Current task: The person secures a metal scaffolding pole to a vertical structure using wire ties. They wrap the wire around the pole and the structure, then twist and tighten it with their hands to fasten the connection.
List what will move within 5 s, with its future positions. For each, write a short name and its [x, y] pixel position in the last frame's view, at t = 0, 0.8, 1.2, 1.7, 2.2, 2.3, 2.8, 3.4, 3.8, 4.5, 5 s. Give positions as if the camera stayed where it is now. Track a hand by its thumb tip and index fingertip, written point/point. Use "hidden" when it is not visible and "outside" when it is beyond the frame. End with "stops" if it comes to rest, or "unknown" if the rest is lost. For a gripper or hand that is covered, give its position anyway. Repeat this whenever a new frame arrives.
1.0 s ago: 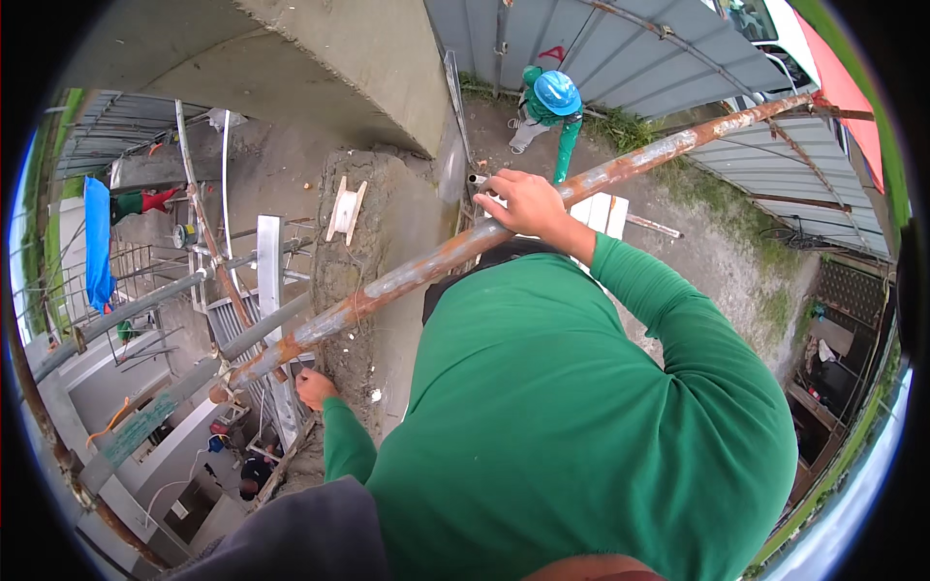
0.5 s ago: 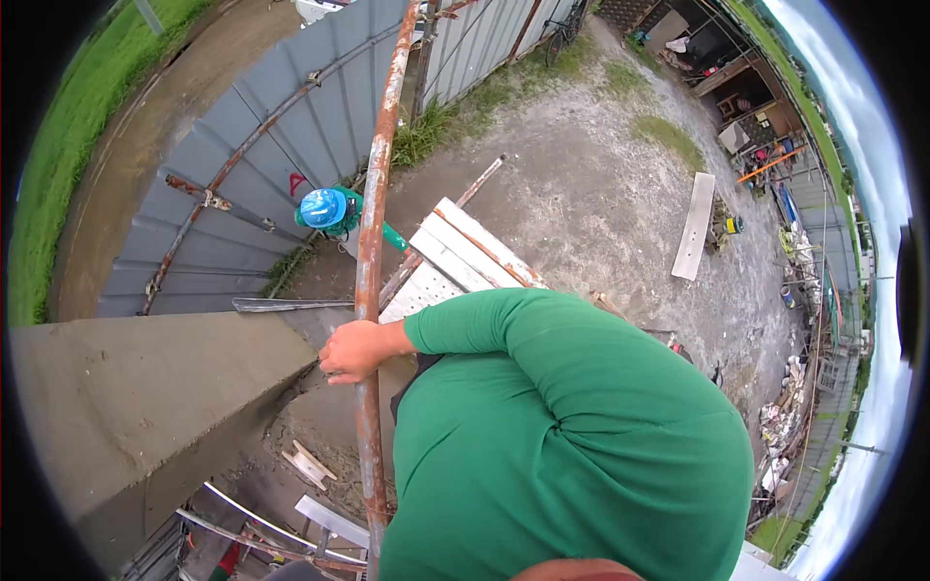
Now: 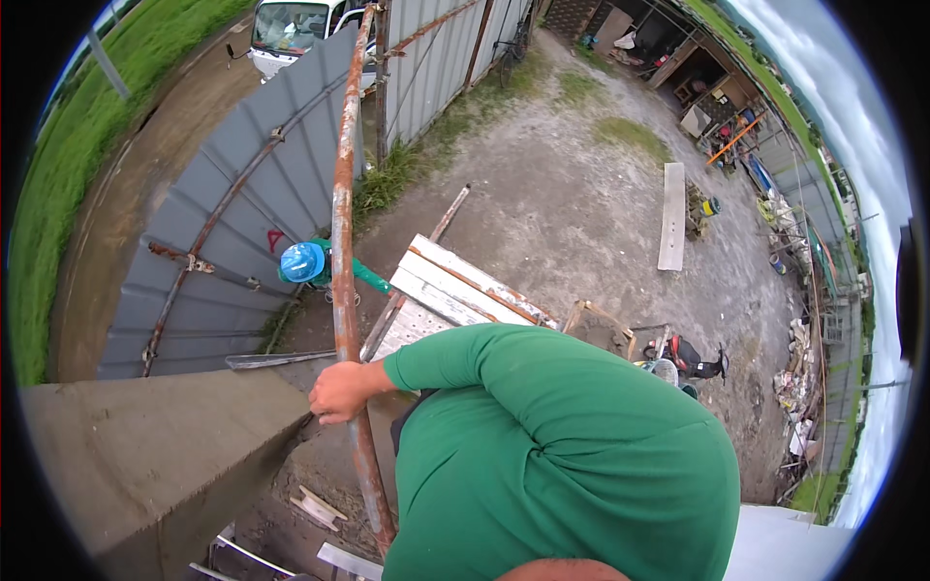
left hand: [352, 511]/[359, 516] [349, 509]/[356, 514] [357, 506]/[365, 511] [438, 579]/[446, 577] [438, 579]/[445, 575] [435, 576]/[444, 572] [436, 566]/[450, 563] [446, 567]/[462, 563] [443, 578]/[460, 570] outside/[459, 577] [414, 571]/[424, 570]
right hand: [327, 423]/[332, 409] [325, 423]/[331, 409] [328, 419]/[335, 404] [329, 408]/[333, 395] [312, 391]/[311, 376] [309, 391]/[309, 376] [302, 386]/[305, 368] [303, 391]/[309, 372] [309, 391]/[315, 375] [310, 388]/[314, 375] [319, 413]/[311, 400]

